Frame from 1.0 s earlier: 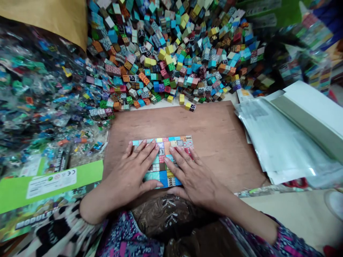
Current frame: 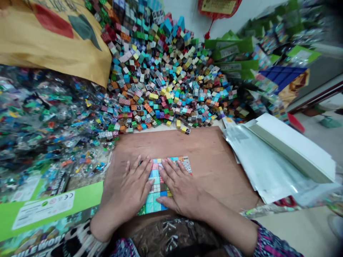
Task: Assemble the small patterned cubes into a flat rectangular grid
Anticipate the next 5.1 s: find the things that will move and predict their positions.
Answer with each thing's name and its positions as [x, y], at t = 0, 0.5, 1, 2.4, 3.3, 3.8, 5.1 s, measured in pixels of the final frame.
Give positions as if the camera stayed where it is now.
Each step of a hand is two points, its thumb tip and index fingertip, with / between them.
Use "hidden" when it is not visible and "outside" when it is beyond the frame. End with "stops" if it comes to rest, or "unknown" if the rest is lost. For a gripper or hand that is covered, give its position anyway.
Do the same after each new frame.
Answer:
pale yellow and patterned cube piece: hidden hidden hidden hidden [220, 110] [211, 120] [140, 163]
left hand: [152, 181]/[153, 163] [151, 179]/[154, 162] [150, 178]/[153, 161] [147, 152]/[146, 141] [149, 134]/[150, 132] [150, 136]/[151, 134] [149, 138]/[151, 134]
right hand: [156, 202]/[158, 169] [156, 201]/[158, 168] [156, 201]/[158, 168] [166, 186]/[164, 156] [216, 108]/[217, 110] [209, 123]/[212, 122] [144, 159]/[139, 160]

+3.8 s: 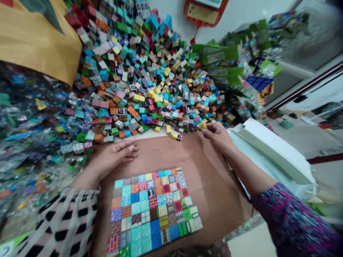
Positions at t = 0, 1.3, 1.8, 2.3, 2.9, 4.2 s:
pale yellow and patterned cube piece: [203, 126] [121, 185] stops
orange and grey cube pair: hidden hidden [206, 109] [207, 106] [156, 169] [147, 177]
yellow and black cube pair: [177, 136] [177, 136] [177, 136] [177, 136] [177, 136] [168, 166]
right hand: [201, 129]/[204, 128] [127, 180]/[121, 181] [202, 113]/[205, 103] [204, 108]/[206, 106] [156, 172]/[156, 171] [168, 169]/[165, 168]

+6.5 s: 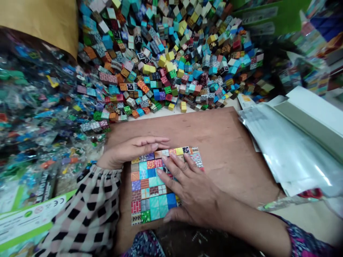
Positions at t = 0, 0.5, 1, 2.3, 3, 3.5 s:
left hand: [162, 146]/[172, 141] [158, 150]/[168, 148] [157, 148]/[168, 147] [151, 134]/[160, 130] [150, 128]/[157, 126] [150, 129]/[157, 126]
right hand: [163, 224]/[156, 172] [158, 221]/[155, 170] [156, 223]/[150, 169] [167, 112]/[164, 108] [170, 110]/[166, 108] [154, 96]/[151, 97]

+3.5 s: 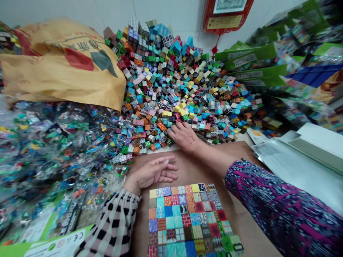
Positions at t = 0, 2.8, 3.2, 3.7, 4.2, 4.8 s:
grey speckled cube pair: hidden [125, 150] [163, 146] [179, 150] [184, 156] [185, 156]
green patterned cube: hidden hidden hidden [146, 156] [152, 157] [169, 162]
right hand: [172, 133]/[169, 133] [127, 156]/[127, 151] [161, 153]/[167, 146] [180, 156]/[182, 151] [185, 159]/[181, 156] [186, 161]/[181, 158]

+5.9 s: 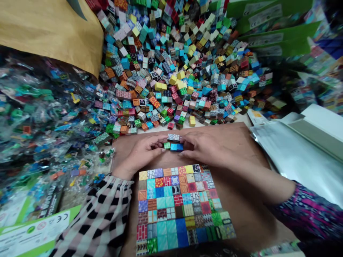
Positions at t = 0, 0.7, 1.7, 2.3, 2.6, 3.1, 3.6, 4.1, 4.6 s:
blue cube pair: [177, 147] [177, 146] [195, 145] [203, 153] [217, 161] [214, 195] [214, 198] stops
grey speckled cube pair: [174, 137] [172, 141] [194, 140] [208, 148] [226, 159] [223, 193] [224, 196] [220, 190] [220, 190]
green patterned cube: [167, 146] [168, 146] [188, 144] [198, 146] [215, 151] [210, 182] [211, 185] [208, 184] [208, 184]
left hand: [164, 150]/[170, 138] [167, 151]/[171, 133] [167, 149]/[167, 130] [168, 146]/[169, 135] [169, 145]/[170, 134] [169, 144]/[169, 135] [168, 145]/[170, 135] [168, 145]/[168, 136] [166, 144]/[166, 136]
right hand: [181, 153]/[182, 150] [174, 152]/[166, 136] [188, 147]/[189, 140] [208, 157]/[192, 142] [219, 172]/[209, 149] [221, 205]/[203, 178] [223, 201]/[206, 180] [221, 193]/[209, 177] [201, 134]/[195, 131]

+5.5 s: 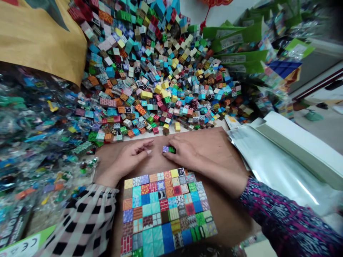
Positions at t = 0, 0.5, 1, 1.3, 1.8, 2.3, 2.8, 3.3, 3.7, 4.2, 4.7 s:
purple and green cube pair: [169, 150] [169, 151] [169, 151] [168, 150] [174, 150] [174, 150] [187, 151] [191, 174] [190, 174] stops
yellow and tan cube pair: [177, 126] [178, 125] [171, 142] [169, 145] [176, 145] [177, 145] [193, 151] [198, 172] [196, 172] stops
left hand: [152, 152]/[154, 142] [151, 151]/[154, 142] [152, 151]/[155, 141] [152, 151]/[155, 141] [153, 151]/[155, 143] [153, 151]/[156, 142] [153, 151]/[155, 141] [153, 151]/[155, 142] [153, 151]/[155, 142] [122, 159]/[129, 151] [132, 185]/[127, 166]
right hand: [164, 150]/[167, 148] [178, 126]/[178, 124] [170, 143]/[164, 139] [169, 152]/[163, 141] [173, 150]/[174, 140] [174, 147]/[165, 137] [186, 158]/[180, 145] [194, 180]/[186, 166] [199, 175]/[192, 163] [223, 177]/[203, 156] [200, 183]/[191, 157]

